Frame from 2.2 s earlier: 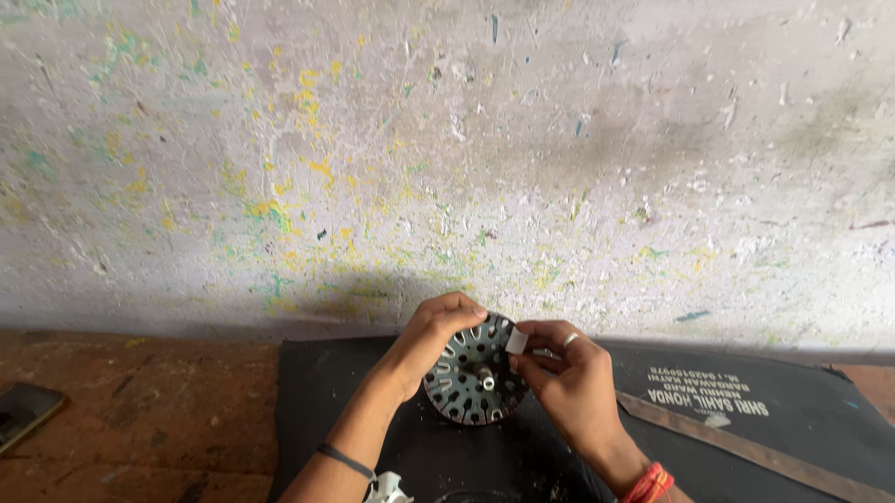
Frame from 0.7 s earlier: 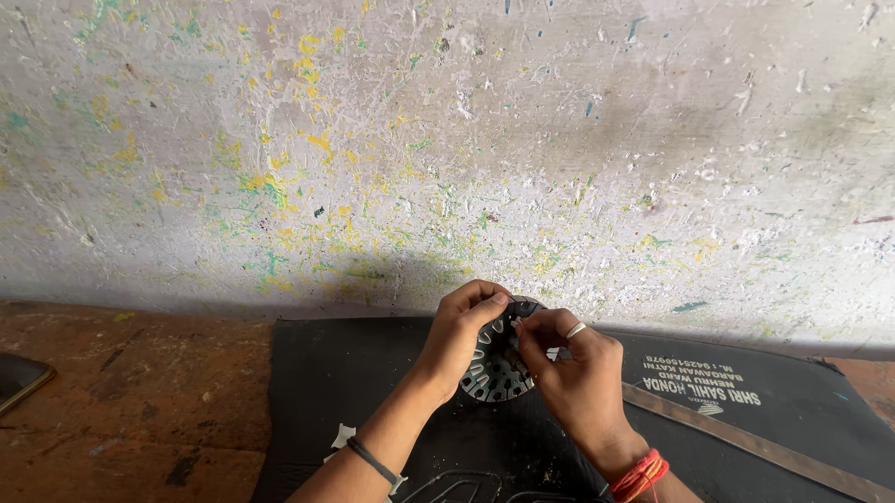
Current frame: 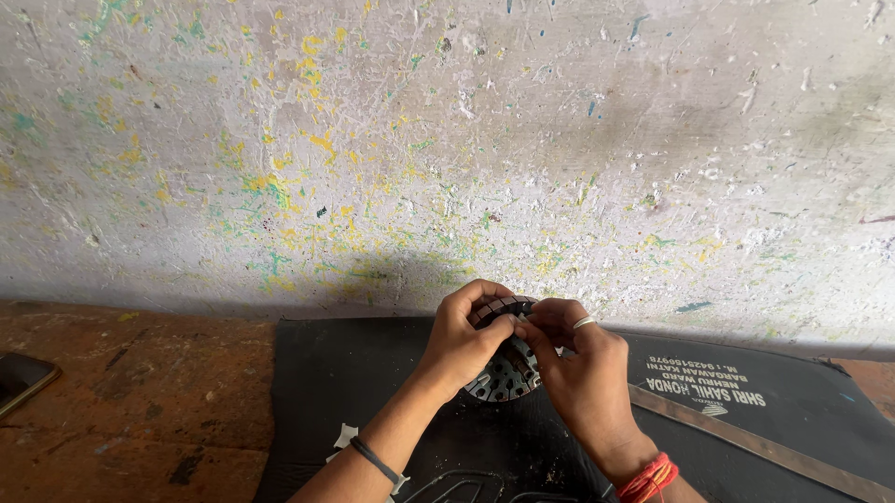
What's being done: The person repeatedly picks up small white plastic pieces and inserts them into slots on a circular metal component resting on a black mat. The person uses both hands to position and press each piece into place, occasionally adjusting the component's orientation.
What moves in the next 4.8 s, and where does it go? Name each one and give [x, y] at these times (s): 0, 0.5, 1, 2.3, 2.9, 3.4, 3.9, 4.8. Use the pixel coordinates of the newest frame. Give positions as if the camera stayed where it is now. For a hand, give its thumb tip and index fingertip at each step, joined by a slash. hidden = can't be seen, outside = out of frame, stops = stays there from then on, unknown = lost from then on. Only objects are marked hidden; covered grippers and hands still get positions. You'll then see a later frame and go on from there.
small white plastic piece: hidden hidden hidden [524, 325] [531, 307] [531, 297] [534, 300] hidden
left hand: [511, 319]/[514, 302] [511, 320]/[513, 304] [515, 319]/[515, 302] [520, 330]/[521, 302] [525, 330]/[524, 305] [510, 322]/[514, 299] [517, 320]/[518, 302] [467, 291]/[482, 298]
right hand: [525, 326]/[540, 310] [521, 330]/[525, 315] [523, 328]/[534, 316] [534, 323]/[543, 304] [538, 315]/[542, 303] [539, 318]/[541, 296] [532, 318]/[545, 303] [519, 346]/[527, 303]

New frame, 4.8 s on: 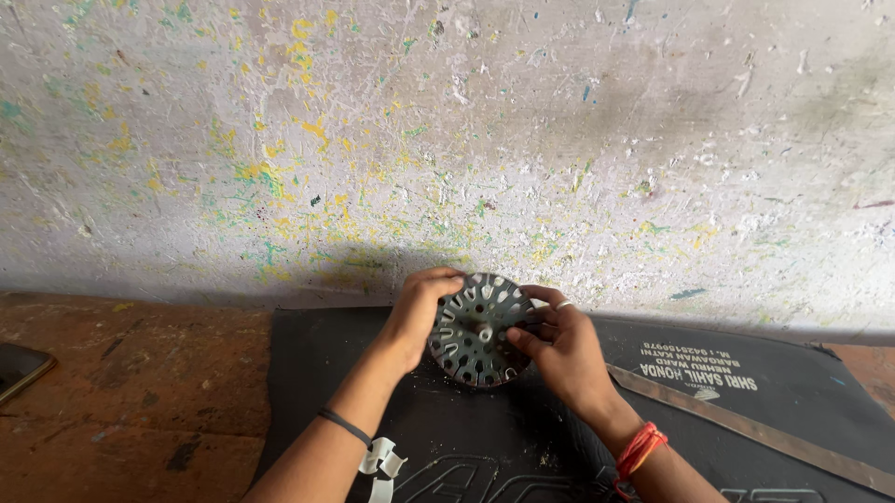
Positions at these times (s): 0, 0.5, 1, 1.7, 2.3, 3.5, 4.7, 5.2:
long flat metal blade: [759, 432] [759, 432] [759, 432] [759, 432] [759, 432] [758, 428] [752, 413] [751, 406]
small white plastic piece: hidden hidden hidden hidden [546, 381] hidden [563, 357] [563, 356]
left hand: [459, 281]/[474, 287] [459, 278]/[470, 280] [472, 288]/[489, 272] [487, 295]/[482, 277] [522, 342]/[514, 287] [564, 411]/[555, 396] [581, 428]/[562, 370] [596, 449]/[561, 367]
right hand: [511, 335]/[519, 292] [454, 408]/[439, 379] [412, 499]/[394, 469] [510, 374]/[485, 359] [542, 377]/[540, 360] [615, 382]/[620, 355] [578, 344]/[587, 340] [578, 347]/[588, 344]

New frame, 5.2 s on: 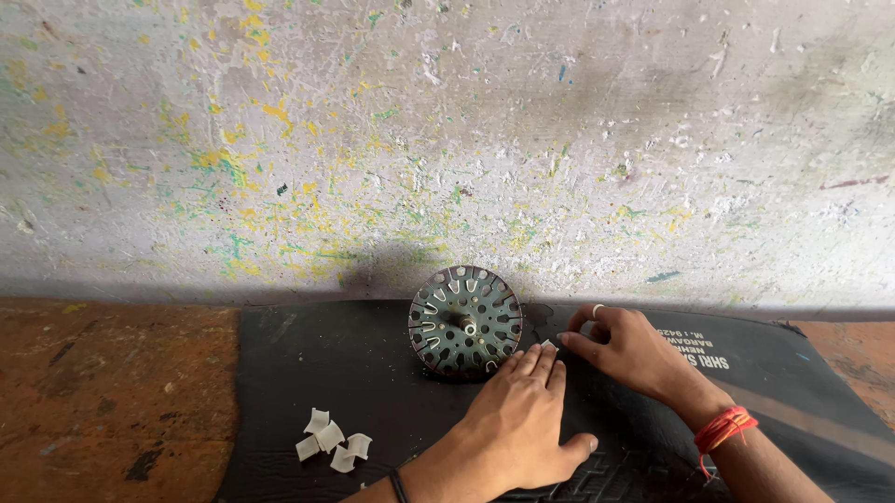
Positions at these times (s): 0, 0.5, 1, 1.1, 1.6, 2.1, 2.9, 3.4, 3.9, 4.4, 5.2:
long flat metal blade: [741, 395] [742, 410] [752, 409] [755, 407] [760, 349] [745, 312] [738, 344] [735, 338] [730, 322] [739, 332] [730, 390]
small white plastic piece: [550, 347] [562, 346] [571, 344] [570, 348] stops
left hand: [584, 440]/[547, 357] [586, 439]/[557, 360] [580, 421]/[550, 342] [581, 423]/[552, 346] [587, 420]/[559, 344] [591, 427]/[558, 348] [596, 430]/[557, 349] [597, 428]/[558, 349] [600, 430]/[560, 342] [598, 428]/[559, 344] [593, 422]/[557, 347]
right hand: [564, 337]/[574, 334] [569, 357]/[559, 338] [581, 355]/[574, 331] [585, 342]/[580, 326] [589, 332]/[582, 318] [594, 346]/[569, 334] [580, 355]/[567, 337] [580, 356]/[569, 342] [585, 355]/[576, 343] [598, 354]/[589, 344] [578, 339]/[574, 318]

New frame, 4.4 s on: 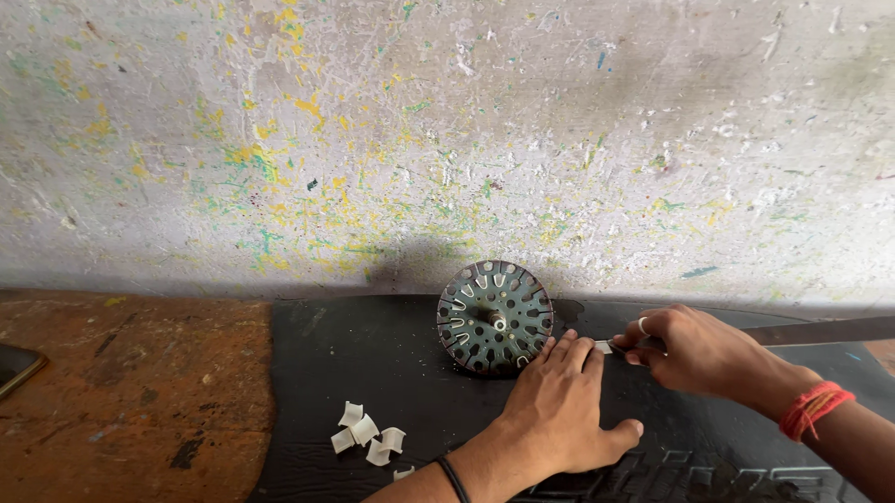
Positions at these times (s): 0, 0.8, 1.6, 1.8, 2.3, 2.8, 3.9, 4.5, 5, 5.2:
long flat metal blade: [787, 334] [778, 396] [779, 404] [782, 392] [792, 374] [789, 378] [797, 416] [792, 415] [794, 415] [797, 377]
left hand: [632, 430]/[589, 343] [626, 424]/[587, 347] [630, 427]/[603, 375] [630, 424]/[602, 371] [623, 417]/[593, 368] [619, 419]/[592, 374] [617, 422]/[597, 361] [616, 420]/[590, 357] stops
right hand: [630, 355]/[620, 344] [609, 339]/[604, 318] [620, 358]/[611, 341] [624, 362]/[614, 346] [624, 378]/[613, 354] [618, 379]/[604, 358] [621, 348]/[612, 331] [615, 347]/[607, 327] [612, 356]/[603, 339] [616, 368]/[604, 346]

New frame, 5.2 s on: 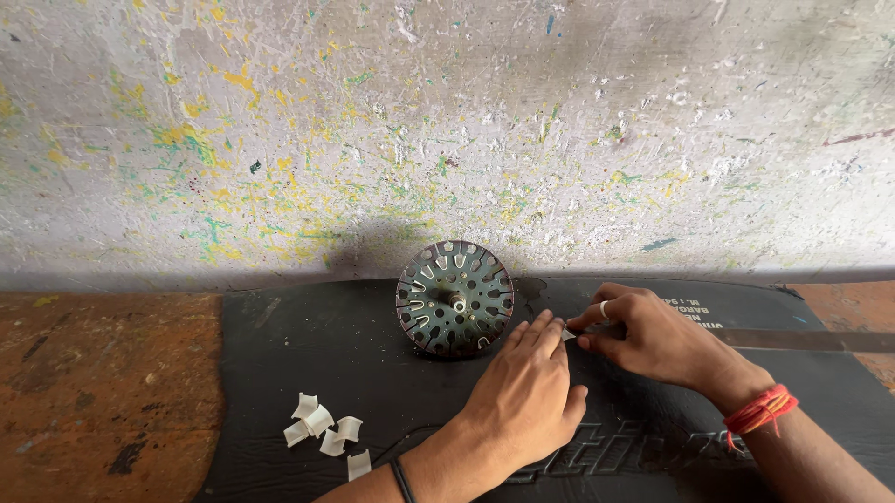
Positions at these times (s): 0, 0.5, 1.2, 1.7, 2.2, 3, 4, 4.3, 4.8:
long flat metal blade: [743, 338] [742, 335] [743, 343] [746, 358] [743, 373] [752, 349] [749, 351] [749, 356] [748, 387]
left hand: [578, 389]/[552, 329] [575, 400]/[553, 345] [575, 405]/[548, 348] [578, 390]/[558, 336] [573, 390]/[553, 353] [587, 408]/[574, 359] [582, 414]/[570, 363] [580, 416]/[564, 368] [538, 322]/[542, 308]
right hand: [577, 341]/[566, 321] [579, 347]/[566, 327] [578, 346]/[573, 328] [585, 329]/[584, 314] [572, 324]/[565, 305] [583, 355]/[581, 346] [584, 349]/[571, 339] [578, 346]/[571, 334] [592, 312]/[587, 298]

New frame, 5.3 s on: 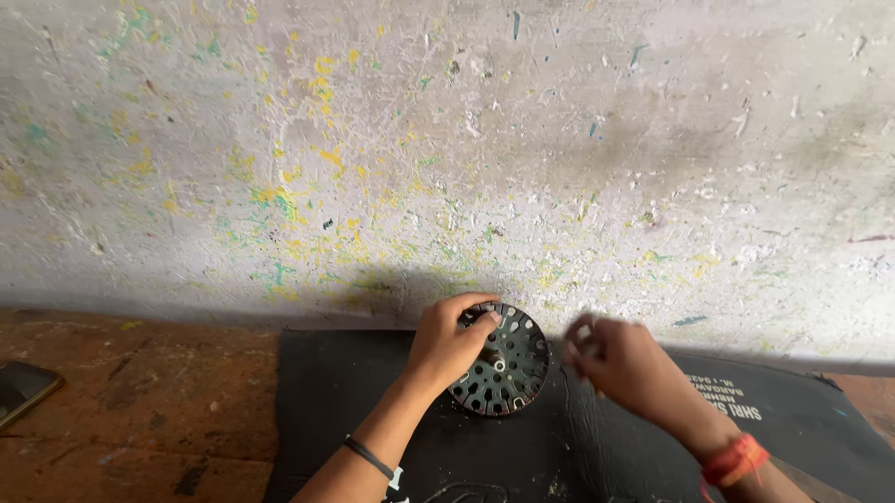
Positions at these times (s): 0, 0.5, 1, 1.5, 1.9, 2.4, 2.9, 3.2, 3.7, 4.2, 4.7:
small white plastic piece: [568, 359] [546, 318] [529, 328] [535, 323] [543, 315] [532, 323] [536, 322] [534, 324] [533, 322] [531, 337] [526, 341]
left hand: [495, 315]/[495, 299] [499, 318]/[497, 311] [508, 318]/[502, 302] [520, 333]/[520, 320] [501, 302]/[511, 271] [519, 333]/[535, 304] [527, 332]/[531, 302] [521, 322]/[527, 312] [520, 323]/[521, 311] [516, 335]/[518, 302] [516, 335]/[513, 309]
right hand: [569, 347]/[571, 345] [539, 334]/[537, 309] [532, 336]/[531, 322] [538, 320]/[538, 311] [549, 317]/[548, 307] [536, 323]/[531, 319] [537, 335]/[534, 311] [535, 334]/[534, 324] [535, 333]/[535, 320] [532, 340]/[540, 339] [529, 345]/[537, 332]

